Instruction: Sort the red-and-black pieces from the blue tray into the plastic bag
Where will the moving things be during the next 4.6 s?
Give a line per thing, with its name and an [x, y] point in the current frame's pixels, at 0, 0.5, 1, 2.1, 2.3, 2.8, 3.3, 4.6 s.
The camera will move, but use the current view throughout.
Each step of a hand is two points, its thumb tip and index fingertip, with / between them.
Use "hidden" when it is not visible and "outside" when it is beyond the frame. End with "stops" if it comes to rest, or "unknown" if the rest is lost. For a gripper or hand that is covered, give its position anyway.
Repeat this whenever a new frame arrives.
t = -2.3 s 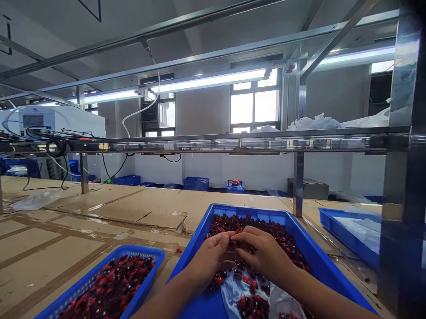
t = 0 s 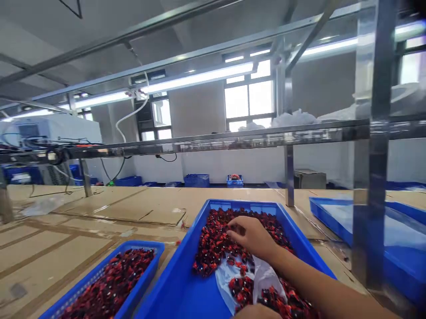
handful of red-and-black pieces: hidden hidden hidden [231, 258] [229, 250] [221, 239] stops
small red-and-black piece: [230, 230] [124, 264] hidden hidden hidden hidden hidden hidden
right hand: [229, 232]/[228, 229] [127, 269]/[120, 268] [200, 213]/[205, 218] [226, 224]/[220, 230] [226, 224]/[220, 229] [225, 225]/[225, 221] [236, 224]/[231, 225] [234, 225]/[235, 232]

